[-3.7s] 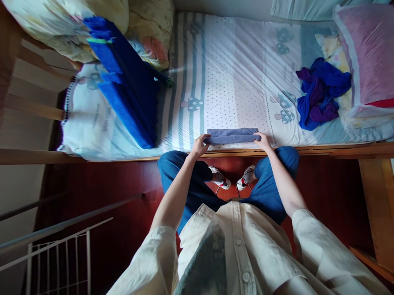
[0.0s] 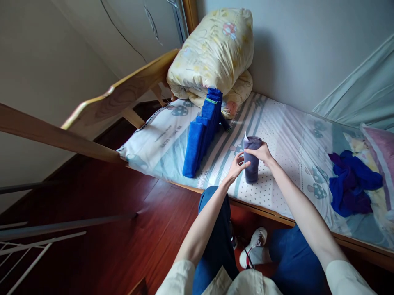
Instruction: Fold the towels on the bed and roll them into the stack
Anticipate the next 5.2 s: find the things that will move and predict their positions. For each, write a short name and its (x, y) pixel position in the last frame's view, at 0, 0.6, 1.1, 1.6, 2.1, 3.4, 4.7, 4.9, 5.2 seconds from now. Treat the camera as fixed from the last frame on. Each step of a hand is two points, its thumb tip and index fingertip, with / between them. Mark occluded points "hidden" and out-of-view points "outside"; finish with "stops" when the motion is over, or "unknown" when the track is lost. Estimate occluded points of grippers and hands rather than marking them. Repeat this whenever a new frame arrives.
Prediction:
gray-blue towel: (252, 160) (231, 112) (228, 111) (228, 109) (246, 127) stops
purple towel: (349, 193) (349, 193) (349, 193) (349, 193) (349, 193) (350, 188) outside outside outside
left hand: (250, 162)/(244, 152) (233, 134)/(226, 126) (230, 131)/(223, 124) (230, 131)/(221, 122) (258, 189)/(262, 174) (268, 202)/(276, 193) (389, 267)/(384, 244) outside outside
right hand: (243, 149)/(245, 145) (222, 104)/(227, 103) (218, 105)/(225, 103) (218, 107)/(228, 101) (265, 157)/(271, 150) (343, 205)/(345, 202) outside outside outside

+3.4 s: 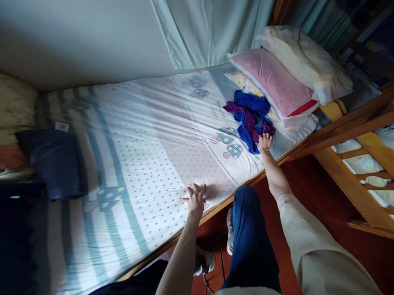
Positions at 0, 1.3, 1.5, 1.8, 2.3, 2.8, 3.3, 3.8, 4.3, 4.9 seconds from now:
purple towel: (254, 123) (265, 255) outside outside outside outside outside outside outside outside
left hand: (203, 200)/(205, 184) (230, 267)/(229, 226) outside/(242, 286) outside outside/(177, 293) unknown
right hand: (257, 141)/(258, 137) (261, 260)/(270, 244) outside outside unknown

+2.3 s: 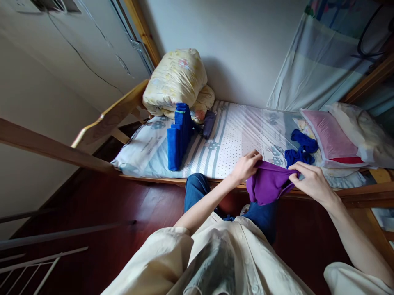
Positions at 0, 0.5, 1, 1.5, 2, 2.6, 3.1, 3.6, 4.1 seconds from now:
purple towel: (268, 182) (247, 170) (246, 192) (241, 195) (237, 178) (242, 175) (244, 183) (252, 141) (246, 155)
left hand: (252, 165)/(261, 162) (184, 169)/(193, 163) (186, 185)/(195, 179) (174, 190)/(178, 188) (158, 160)/(161, 163) (147, 159)/(152, 164) (181, 153)/(178, 155) (193, 124)/(194, 123) (196, 164)/(199, 164)
right hand: (295, 170)/(286, 172) (305, 173)/(300, 173) (297, 184)/(300, 187) (296, 202)/(295, 197) (312, 173)/(306, 172) (322, 185)/(317, 188) (317, 176)/(313, 175) (312, 152)/(309, 150) (283, 174)/(280, 173)

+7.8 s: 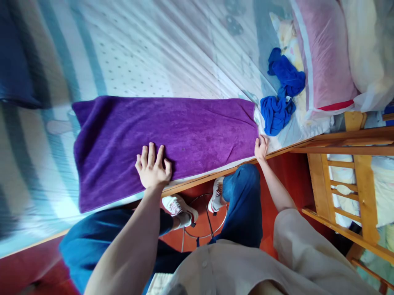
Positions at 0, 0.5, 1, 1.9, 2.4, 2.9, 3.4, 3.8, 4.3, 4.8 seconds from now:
purple towel: (171, 142) (168, 142) (163, 144) (162, 138) (162, 139) (157, 134) (157, 134) (157, 134) (181, 130) (171, 134)
left hand: (170, 160)/(163, 145) (169, 159)/(163, 143) (170, 159)/(163, 143) (171, 160)/(163, 144) (171, 160)/(164, 144) (169, 159)/(164, 144) (166, 158)/(163, 143) (139, 151)/(143, 137) (77, 98)/(86, 101) (117, 119)/(109, 104)
right hand: (258, 138)/(257, 134) (249, 102)/(249, 99) (239, 107)/(241, 98) (255, 144)/(253, 140) (259, 149)/(260, 145) (243, 135)/(245, 126) (178, 143)/(181, 129) stops

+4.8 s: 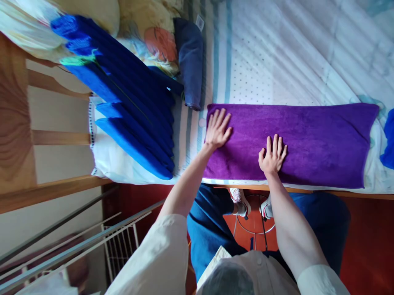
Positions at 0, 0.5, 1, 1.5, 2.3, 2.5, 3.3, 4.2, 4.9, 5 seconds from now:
left hand: (230, 122)/(227, 109) (244, 151)/(243, 137) (244, 151)/(244, 135) (244, 151)/(244, 135) (242, 151)/(242, 136) (243, 150)/(244, 136) (262, 152)/(263, 137) stops
right hand: (263, 150)/(266, 136) (261, 149)/(266, 135) (265, 167)/(269, 154) (318, 157)/(325, 146) (271, 153)/(277, 140) (272, 153)/(278, 139) (271, 154)/(276, 140) (349, 115)/(357, 105) (352, 107)/(361, 96) (343, 110)/(353, 99)

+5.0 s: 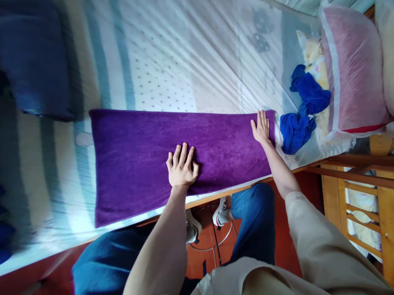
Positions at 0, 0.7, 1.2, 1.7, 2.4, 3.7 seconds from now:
purple towel: (190, 157) (190, 157) (186, 156) (200, 154) (200, 154) (207, 151)
left hand: (197, 163)/(195, 147) (198, 163)/(195, 147) (197, 163)/(194, 147) (197, 163)/(194, 147) (210, 182)/(208, 166) (209, 123)/(212, 113)
right hand: (258, 116)/(262, 108) (277, 162)/(277, 158) (274, 170)/(275, 171) (264, 150)/(266, 140) (265, 186)/(262, 180) (217, 189)/(215, 192)

